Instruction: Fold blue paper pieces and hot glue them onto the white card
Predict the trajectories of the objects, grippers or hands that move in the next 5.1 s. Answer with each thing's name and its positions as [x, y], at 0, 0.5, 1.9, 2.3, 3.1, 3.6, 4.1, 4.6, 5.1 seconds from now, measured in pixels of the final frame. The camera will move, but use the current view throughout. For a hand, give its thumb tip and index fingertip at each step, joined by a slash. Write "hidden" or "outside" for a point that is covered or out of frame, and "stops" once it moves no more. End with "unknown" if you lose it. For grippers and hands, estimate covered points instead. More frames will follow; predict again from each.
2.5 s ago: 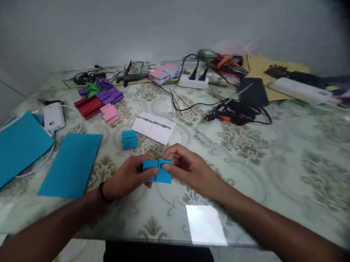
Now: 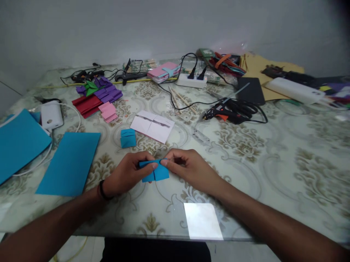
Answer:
small folded blue paper piece: [155, 170] [155, 171] [155, 171] [154, 168] [156, 166] [157, 168] [157, 174] [158, 179] [157, 179]
left hand: [158, 163]/[155, 170] [158, 164]/[156, 171] [157, 162]/[145, 173] [154, 158]/[144, 171] [157, 157]/[158, 175] [163, 165]/[160, 176] [161, 166]/[159, 181] [162, 171]/[157, 186] [161, 170]/[151, 187]
right hand: [159, 161]/[167, 170] [159, 162]/[166, 170] [159, 162]/[172, 176] [159, 162]/[174, 175] [157, 170]/[166, 179] [154, 178]/[158, 182] [158, 166]/[172, 176] [160, 167]/[169, 173] [161, 165]/[164, 169]

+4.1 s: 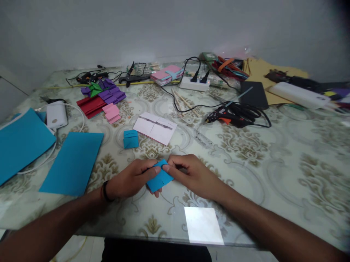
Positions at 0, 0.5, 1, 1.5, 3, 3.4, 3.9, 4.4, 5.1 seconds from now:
small folded blue paper piece: [159, 176] [161, 180] [160, 180] [158, 180] [164, 180] [164, 185] [163, 187] [159, 177] [168, 189]
left hand: [164, 167]/[161, 183] [164, 172]/[159, 188] [163, 172]/[153, 188] [160, 171]/[159, 176] [161, 174]/[157, 180] [162, 179]/[156, 185] [163, 179]/[156, 189] [154, 164]/[143, 174] [165, 182]/[151, 193]
right hand: [161, 168]/[174, 178] [163, 169]/[172, 175] [163, 167]/[167, 171] [165, 170]/[167, 174] [170, 171]/[172, 171] [170, 178]/[170, 177] [171, 181]/[172, 181] [176, 172]/[177, 171] [170, 182]/[170, 182]

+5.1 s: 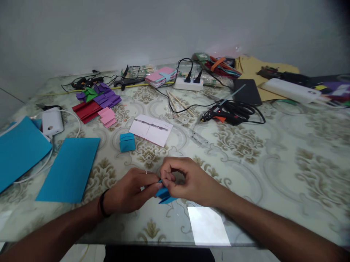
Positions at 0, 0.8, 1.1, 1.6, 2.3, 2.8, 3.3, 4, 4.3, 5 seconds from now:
small folded blue paper piece: [164, 192] [157, 173] [159, 176] [160, 184] [155, 181] [157, 187] [158, 184] [159, 187] [158, 188] [153, 177]
left hand: [161, 185]/[148, 196] [150, 164]/[148, 182] [158, 174]/[154, 185] [158, 181]/[155, 188] [155, 176]/[151, 185] [161, 179]/[149, 193] [159, 175]/[157, 193] [161, 181]/[145, 192] [161, 180]/[147, 192] [153, 166]/[157, 186]
right hand: [167, 185]/[166, 184] [164, 170]/[164, 169] [161, 172]/[167, 173] [164, 181]/[163, 181] [171, 177]/[173, 177] [161, 177]/[164, 178] [158, 173]/[166, 177] [158, 176]/[164, 177] [160, 178]/[166, 179] [167, 178]/[169, 176]

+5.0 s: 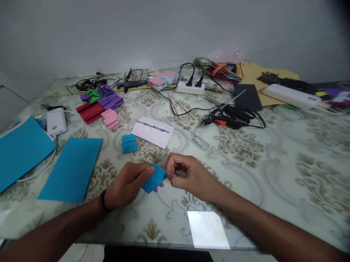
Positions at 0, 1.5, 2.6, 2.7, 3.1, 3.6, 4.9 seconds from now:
small folded blue paper piece: [154, 178] [157, 176] [155, 178] [154, 174] [148, 167] [159, 176] [162, 162]
left hand: [154, 167]/[158, 187] [153, 165]/[143, 180] [154, 173]/[153, 177] [153, 170]/[152, 173] [148, 163]/[147, 165] [157, 173]/[155, 179] [147, 154]/[156, 159]
right hand: [168, 179]/[170, 177] [161, 176]/[166, 176] [169, 175]/[171, 175] [172, 173]/[172, 172] [174, 167]/[175, 166] [168, 170]/[169, 171] [170, 160]/[166, 159]

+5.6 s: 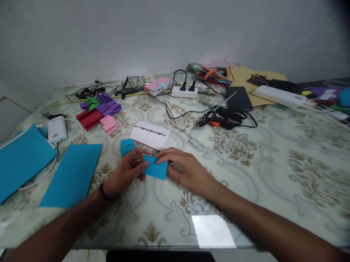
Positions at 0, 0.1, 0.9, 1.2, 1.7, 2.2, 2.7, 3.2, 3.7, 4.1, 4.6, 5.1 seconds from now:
small folded blue paper piece: [155, 167] [154, 166] [154, 159] [156, 162] [154, 159] [156, 158] [156, 157] [155, 156] [153, 159] [151, 161] [152, 169] [150, 176]
left hand: [149, 162]/[150, 155] [149, 160]/[149, 155] [153, 166]/[152, 155] [152, 167]/[154, 158] [150, 164]/[154, 157] [148, 160]/[152, 159] [146, 159]/[148, 158] [144, 157]/[147, 156] [149, 164]/[153, 160] [151, 169]/[155, 166] [148, 176]/[158, 170] [146, 180]/[155, 164]
right hand: [166, 165]/[157, 167] [165, 167]/[156, 168] [163, 158]/[158, 163] [160, 170]/[153, 164] [162, 163]/[154, 164] [162, 160]/[164, 172] [161, 160]/[166, 172] [163, 160]/[162, 164] [162, 163]/[158, 158] [162, 166]/[161, 168] [161, 171]/[162, 172] [159, 174]/[165, 173]

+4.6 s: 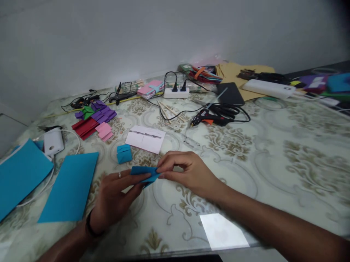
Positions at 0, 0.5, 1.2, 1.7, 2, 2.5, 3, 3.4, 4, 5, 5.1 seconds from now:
small folded blue paper piece: [147, 174] [145, 181] [151, 184] [147, 188] [149, 183] [148, 175] [150, 175] [150, 179] [152, 177] [152, 167] [152, 167]
left hand: [144, 181]/[152, 174] [143, 185]/[150, 169] [137, 184]/[148, 183] [141, 187]/[147, 183] [139, 186]/[147, 182] [143, 182]/[142, 162] [146, 179]/[149, 167] [149, 181]/[151, 198] [148, 178]/[148, 196] [138, 168]/[137, 184] [139, 169]/[137, 185]
right hand: [156, 175]/[157, 176] [154, 178]/[161, 177] [154, 182]/[156, 181] [154, 184]/[160, 185] [154, 181]/[157, 177] [157, 171]/[165, 175] [152, 175]/[165, 183] [151, 182]/[163, 186] [150, 181]/[166, 185] [154, 168]/[167, 177] [154, 168]/[167, 177]

